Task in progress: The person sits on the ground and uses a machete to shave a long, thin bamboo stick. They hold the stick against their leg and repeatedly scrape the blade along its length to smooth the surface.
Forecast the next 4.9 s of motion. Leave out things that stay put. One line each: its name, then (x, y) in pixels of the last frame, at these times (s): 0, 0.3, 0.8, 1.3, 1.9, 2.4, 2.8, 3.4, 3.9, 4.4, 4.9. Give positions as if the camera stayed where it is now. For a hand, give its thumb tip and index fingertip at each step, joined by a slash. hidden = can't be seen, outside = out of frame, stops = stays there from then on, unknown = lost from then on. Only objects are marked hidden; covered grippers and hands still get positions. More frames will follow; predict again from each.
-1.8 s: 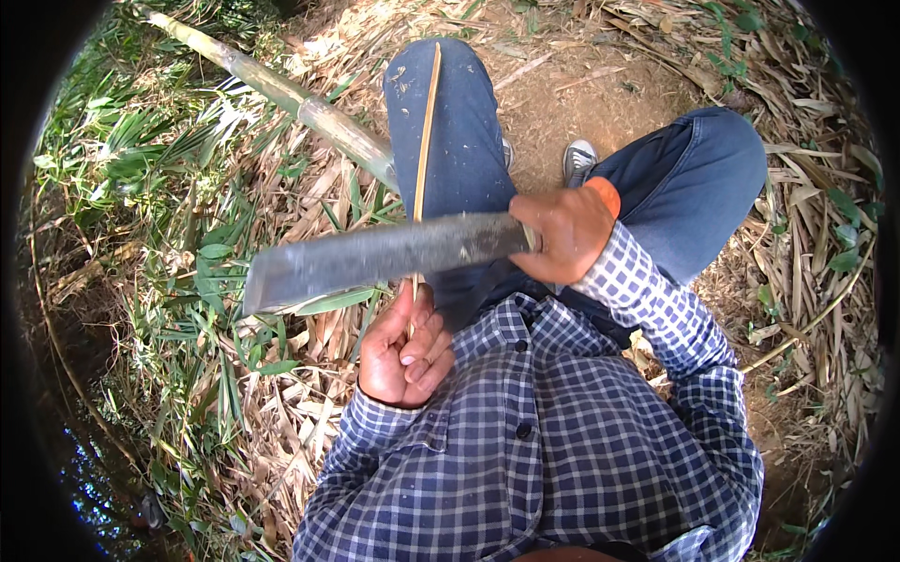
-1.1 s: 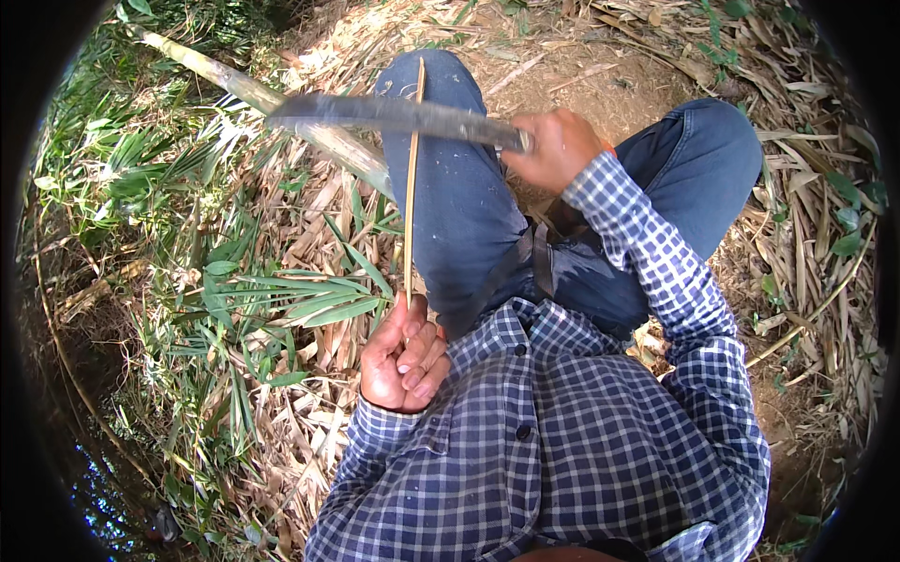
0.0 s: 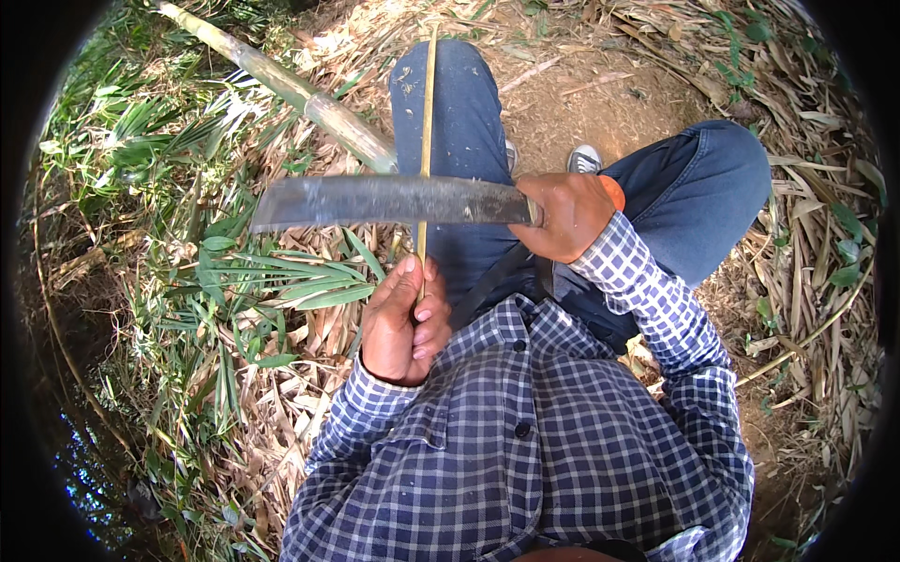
machete with orange handle: (439, 200) (440, 163) (438, 168) (442, 153) (443, 127) (429, 226) (438, 166) (452, 101) (429, 130) (466, 49) (441, 174)
thin split bamboo stick: (425, 171) (424, 180) (431, 205) (431, 201) (427, 206) (411, 192) (428, 197) (428, 194) (419, 198) (421, 194) (429, 179)
left hand: (407, 261)/(431, 271) (409, 272)/(429, 286) (403, 306)/(421, 326) (402, 305)/(421, 325) (397, 305)/(415, 328) (386, 278)/(408, 309) (397, 284)/(417, 316) (396, 283)/(417, 317) (390, 289)/(412, 320) (391, 290)/(415, 320) (411, 236)/(450, 259)
right hand: (516, 221)/(529, 201) (520, 198)/(533, 182) (524, 195)/(527, 179) (515, 182)/(524, 164) (517, 158)/(519, 141) (501, 246)/(512, 222) (514, 207)/(523, 186) (513, 154)/(517, 136) (496, 156)/(499, 140) (518, 97)/(531, 91) (509, 213)/(521, 196)

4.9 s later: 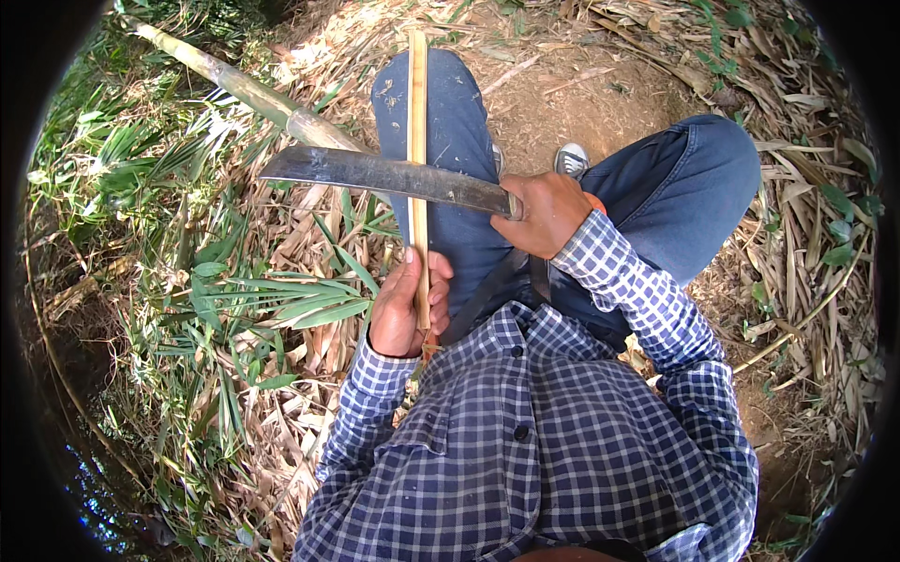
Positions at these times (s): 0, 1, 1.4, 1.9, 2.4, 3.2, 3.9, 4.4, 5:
machete with orange handle: (429, 183) (425, 158) (430, 127) (424, 165) (416, 164) (422, 126) (421, 116) (430, 127) (440, 107)
thin split bamboo stick: (418, 190) (415, 195) (420, 205) (419, 205) (419, 208) (422, 216) (428, 229) (426, 227) (414, 212)
left hand: (404, 249)/(445, 268) (416, 276)/(434, 290) (425, 292)/(443, 307) (427, 294)/(445, 308) (427, 297)/(445, 310) (433, 315)/(449, 329) (436, 324)/(453, 339) (432, 322)/(449, 336) (360, 264)/(358, 276)
right hand: (501, 218)/(511, 199) (498, 178)/(505, 160) (498, 162)/(502, 146) (495, 175)/(499, 161) (485, 186)/(494, 170) (491, 157)/(499, 144) (486, 146)/(496, 133) (498, 145)/(504, 132) (516, 158)/(515, 133)

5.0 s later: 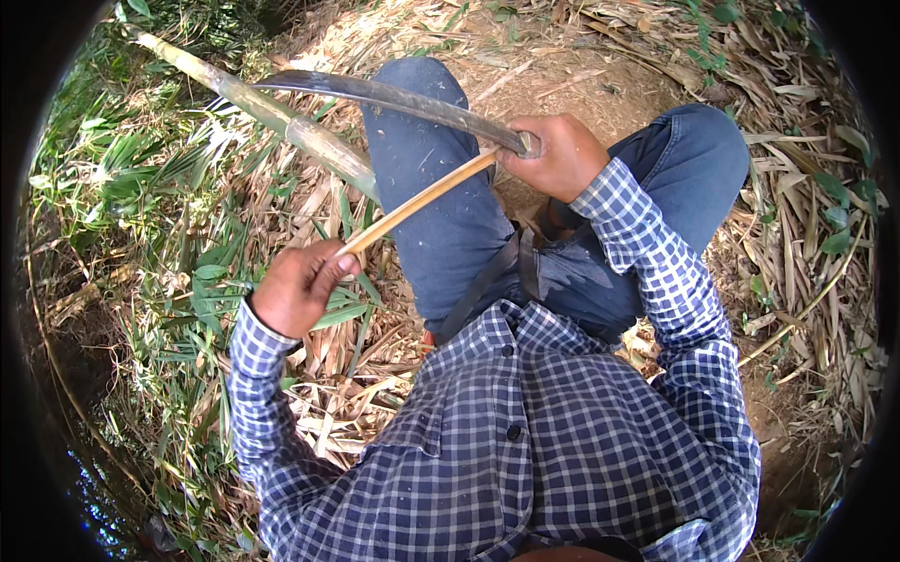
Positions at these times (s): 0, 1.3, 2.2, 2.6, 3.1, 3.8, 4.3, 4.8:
machete with orange handle: (429, 108) (444, 112) (421, 154) (422, 156) (422, 112) (421, 215) (415, 183) (428, 198)
thin split bamboo stick: (405, 209) (412, 109) (414, 125) (412, 139) (410, 156) (409, 160) (398, 154) (412, 167)
left hand: (352, 259)/(351, 272) (426, 155)/(447, 167) (419, 188)/(438, 198) (417, 213)/(436, 225) (414, 234)/(431, 245) (415, 236)/(436, 244) (406, 226)/(427, 234) (417, 246)/(438, 255)
right hand: (504, 155)/(503, 131) (499, 187)/(514, 182) (487, 165)/(497, 146) (491, 160)/(496, 142) (486, 133)/(492, 122) (492, 212)/(498, 191) (484, 191)/(497, 177) (497, 197)/(498, 177)

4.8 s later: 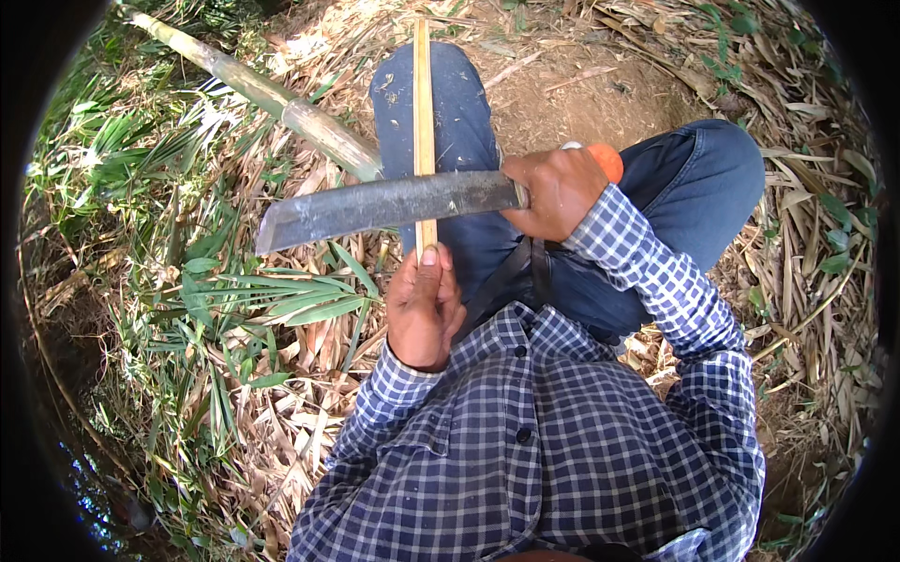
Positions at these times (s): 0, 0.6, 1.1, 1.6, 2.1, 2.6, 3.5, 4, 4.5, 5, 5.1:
machete with orange handle: (436, 195) (442, 175) (447, 128) (439, 102) (434, 155) (469, 31) (438, 178) (449, 111) (444, 141) (442, 145) (444, 212)
thin split bamboo stick: (423, 163) (424, 171) (421, 179) (419, 178) (413, 189) (413, 192) (419, 147) (427, 161) (419, 169) (420, 160) (414, 163)
left hand: (426, 248)/(449, 259) (425, 262)/(447, 273) (417, 273)/(438, 287) (412, 276)/(432, 294) (409, 292)/(427, 309) (404, 292)/(424, 309) (414, 223)/(435, 248) (416, 247)/(438, 272) (412, 261)/(434, 287) (402, 241)/(431, 258) (400, 238)/(423, 254)
right hand: (509, 198)/(511, 177) (519, 177)/(524, 166) (515, 152)/(516, 136) (507, 140)/(507, 126) (505, 144)/(505, 133) (531, 87)/(540, 85) (512, 182)/(522, 166) (517, 161)/(523, 148) (516, 157)/(521, 143) (517, 190)/(526, 175) (525, 234)/(538, 218)

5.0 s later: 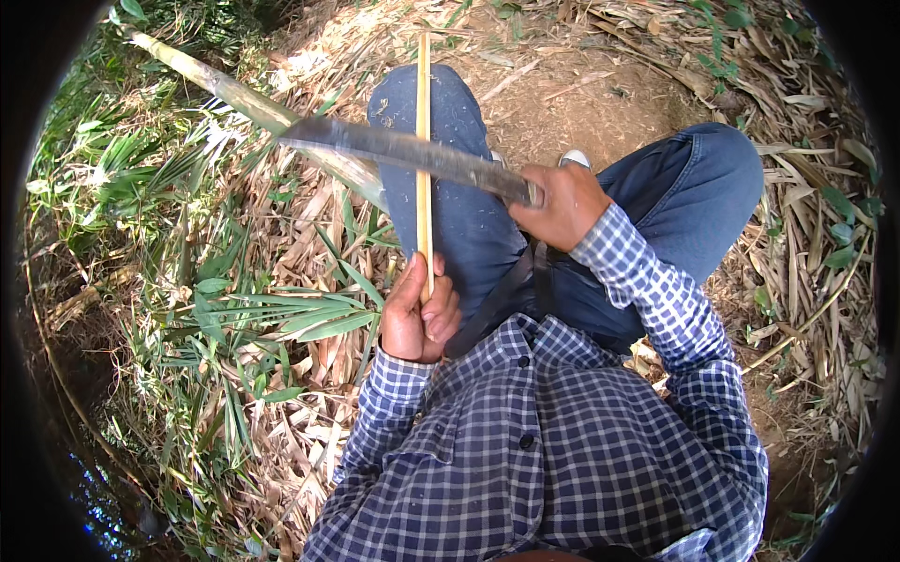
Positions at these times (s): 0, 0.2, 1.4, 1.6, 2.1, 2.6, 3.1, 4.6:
machete with orange handle: (444, 162) (449, 226) (531, 29) (489, 42) (458, 161) (461, 126) (455, 127) (450, 173)
thin split bamboo stick: (423, 177) (418, 181) (416, 192) (405, 159) (406, 158) (398, 180) (395, 200) (400, 202)
left hand: (410, 256)/(437, 272) (408, 253)/(429, 268) (394, 272)/(425, 281) (388, 238)/(418, 221) (406, 236)/(413, 207) (395, 281)/(402, 248) (391, 303)/(401, 269) (382, 297)/(393, 266)
right hand: (519, 202)/(528, 187) (528, 245)/(541, 228) (561, 79)/(576, 81) (550, 104)/(559, 96) (527, 175)/(531, 159) (529, 161)/(535, 148) (523, 155)/(525, 144) (513, 177)/(521, 161)

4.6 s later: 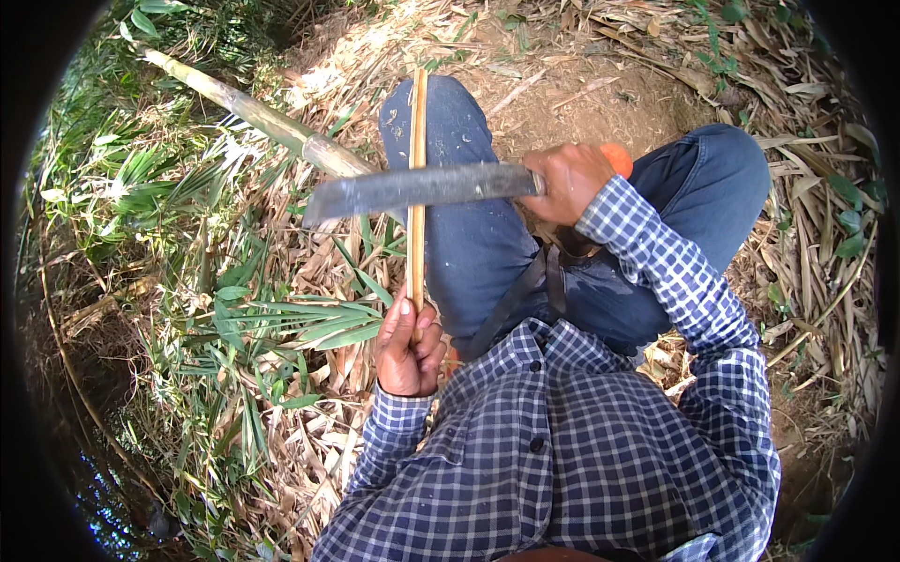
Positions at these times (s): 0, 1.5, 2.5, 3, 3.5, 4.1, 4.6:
machete with orange handle: (464, 183) (448, 177) (461, 196) (477, 77) (468, 210) (472, 185) (472, 193)
thin split bamboo stick: (416, 211) (416, 196) (428, 211) (430, 213) (410, 194) (409, 199) (410, 202)
left hand: (399, 302)/(410, 274) (417, 281)/(424, 272) (419, 302)/(436, 317) (419, 308)/(436, 326) (420, 282)/(425, 268) (414, 288)/(403, 254) (414, 292)/(402, 263)
right hand: (525, 185)/(532, 169) (520, 214)/(529, 196) (531, 198)/(539, 184) (530, 132)/(537, 124) (541, 237)/(551, 222) (542, 209)/(557, 197) (543, 198)/(556, 187)

